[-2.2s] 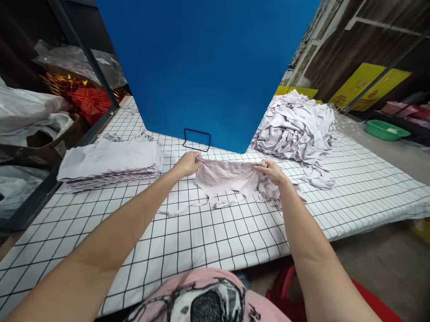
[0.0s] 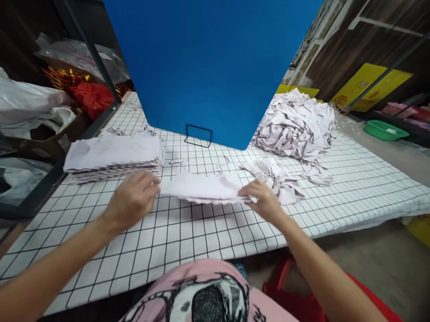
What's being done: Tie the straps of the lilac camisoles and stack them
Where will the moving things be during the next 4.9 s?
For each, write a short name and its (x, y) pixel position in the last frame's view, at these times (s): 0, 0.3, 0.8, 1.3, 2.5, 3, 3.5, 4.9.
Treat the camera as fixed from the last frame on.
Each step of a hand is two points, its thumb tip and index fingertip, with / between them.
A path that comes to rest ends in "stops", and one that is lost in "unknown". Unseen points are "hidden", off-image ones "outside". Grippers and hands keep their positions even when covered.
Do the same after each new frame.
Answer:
lilac camisole: (202, 188) (197, 217) (195, 223) (194, 212) (195, 216) (197, 211) (194, 212) (205, 214)
left hand: (155, 189)/(160, 194) (147, 235)/(154, 237) (230, 205)/(232, 198) (228, 206)/(232, 193) (234, 206)/(230, 203) (236, 203)/(233, 205) (232, 206)/(230, 212) (225, 181)/(221, 186)
right hand: (242, 197)/(238, 197) (238, 243)/(234, 239) (221, 181)/(224, 183) (231, 148)/(230, 151) (225, 196)/(229, 201) (226, 181)/(232, 187) (228, 176)/(229, 180) (223, 188)/(227, 186)

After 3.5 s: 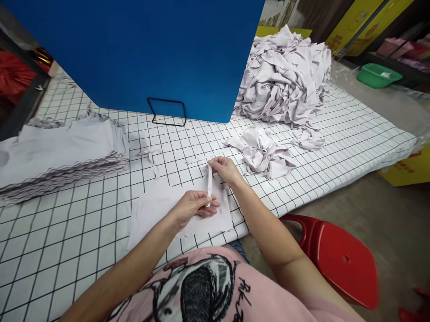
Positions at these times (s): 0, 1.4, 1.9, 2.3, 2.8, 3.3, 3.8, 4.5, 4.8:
lilac camisole: (173, 211) (185, 212) (186, 217) (187, 218) (187, 223) stops
left hand: (216, 196)/(216, 201) (202, 170)/(201, 175) (200, 182)/(200, 185) (197, 191)/(196, 190) (199, 197)/(196, 198) (198, 196)/(195, 202) stops
right hand: (208, 160)/(210, 165) (202, 178)/(208, 173) (204, 176)/(204, 170) (200, 185)/(201, 187) (200, 191)/(200, 193) (197, 195)/(197, 196) stops

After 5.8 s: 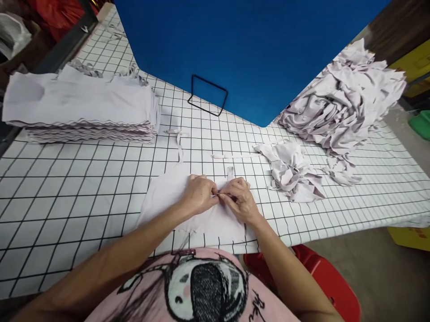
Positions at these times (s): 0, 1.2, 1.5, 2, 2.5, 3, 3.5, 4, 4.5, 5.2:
lilac camisole: (199, 219) (200, 218) (200, 216) (189, 203) (191, 200) (203, 207) (189, 203) (185, 205) (187, 205) (192, 205)
left hand: (217, 196)/(216, 199) (223, 196)/(218, 198) (225, 196)/(217, 197) (232, 217)/(238, 197) (234, 224)/(242, 198) (211, 182)/(207, 180) (184, 162)/(176, 164) (181, 161)/(175, 166) (178, 158)/(174, 165) (172, 158)/(170, 161)
right hand: (221, 195)/(220, 197) (234, 184)/(230, 187) (234, 156)/(234, 158) (232, 151)/(241, 158) (242, 159)/(243, 162) (249, 157)/(247, 154) (168, 143)/(173, 145) (182, 241)/(177, 234) (170, 175)/(187, 175) (195, 184)/(200, 185)

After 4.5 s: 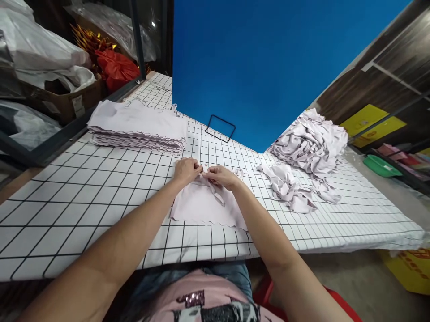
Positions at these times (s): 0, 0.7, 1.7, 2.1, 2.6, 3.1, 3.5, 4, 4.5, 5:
left hand: (201, 166)/(197, 172) (198, 165)/(195, 168) (211, 181)/(209, 187) (213, 181)/(211, 185) (205, 188)/(203, 185) (207, 188)/(202, 189) (205, 188)/(202, 191) (204, 189)/(202, 190) (208, 188)/(203, 191) (208, 189)/(206, 188)
right hand: (201, 174)/(211, 178) (223, 180)/(223, 185) (212, 180)/(208, 176) (214, 180)/(214, 180) (213, 181)/(213, 184) (210, 182)/(209, 184) (210, 184)/(211, 187) (210, 183)/(211, 187) (212, 183)/(211, 187) (218, 175)/(215, 178)

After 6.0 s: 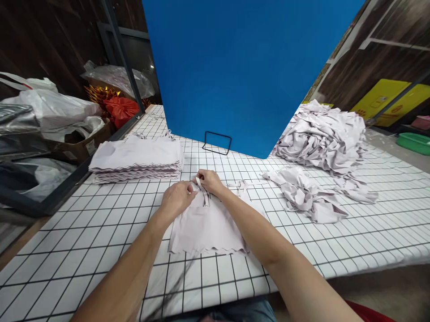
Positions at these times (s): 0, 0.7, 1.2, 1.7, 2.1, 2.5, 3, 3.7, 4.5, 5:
lilac camisole: (210, 227) (226, 225) (225, 222) (247, 235) (254, 256) (231, 238) (226, 228) (209, 293) stops
lilac camisole: (300, 190) (300, 190) (300, 190) (300, 190) (300, 190) (300, 190) (300, 190) (300, 190) (282, 195) (226, 207)
left hand: (196, 192)/(191, 196) (203, 179)/(199, 183) (206, 182)/(199, 185) (210, 194)/(213, 184) (213, 192)/(213, 182) (205, 172)/(204, 172) (202, 173)/(201, 170) (210, 203)/(207, 183) (276, 226)/(270, 195) (183, 195)/(183, 194)
right hand: (194, 179)/(200, 181) (196, 171)/(203, 178) (202, 178)/(201, 180) (226, 184)/(219, 178) (225, 183)/(221, 188) (212, 178)/(214, 182) (206, 187)/(206, 190) (241, 242)/(237, 217) (367, 99)/(334, 116) (278, 194)/(276, 200)

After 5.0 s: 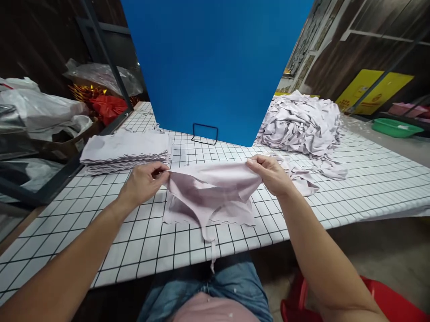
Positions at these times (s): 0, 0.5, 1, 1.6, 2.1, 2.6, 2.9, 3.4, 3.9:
lilac camisole: (212, 188) (208, 210) (213, 203) (206, 203) (209, 190) (208, 196) (212, 201) (209, 182) (207, 163)
left hand: (169, 176)/(170, 176) (180, 202)/(179, 198) (211, 195)/(205, 204) (200, 182)/(202, 188) (201, 174)/(207, 175) (200, 186)/(204, 190) (198, 180)/(198, 179) (216, 145)/(209, 154) (156, 102)/(152, 113)
right hand: (248, 166)/(248, 173) (233, 228)/(238, 234) (219, 201)/(225, 181) (225, 177)/(224, 178) (227, 184)/(221, 175) (227, 188)/(220, 186) (230, 183)/(222, 183) (215, 189)/(210, 177) (280, 169)/(274, 173)

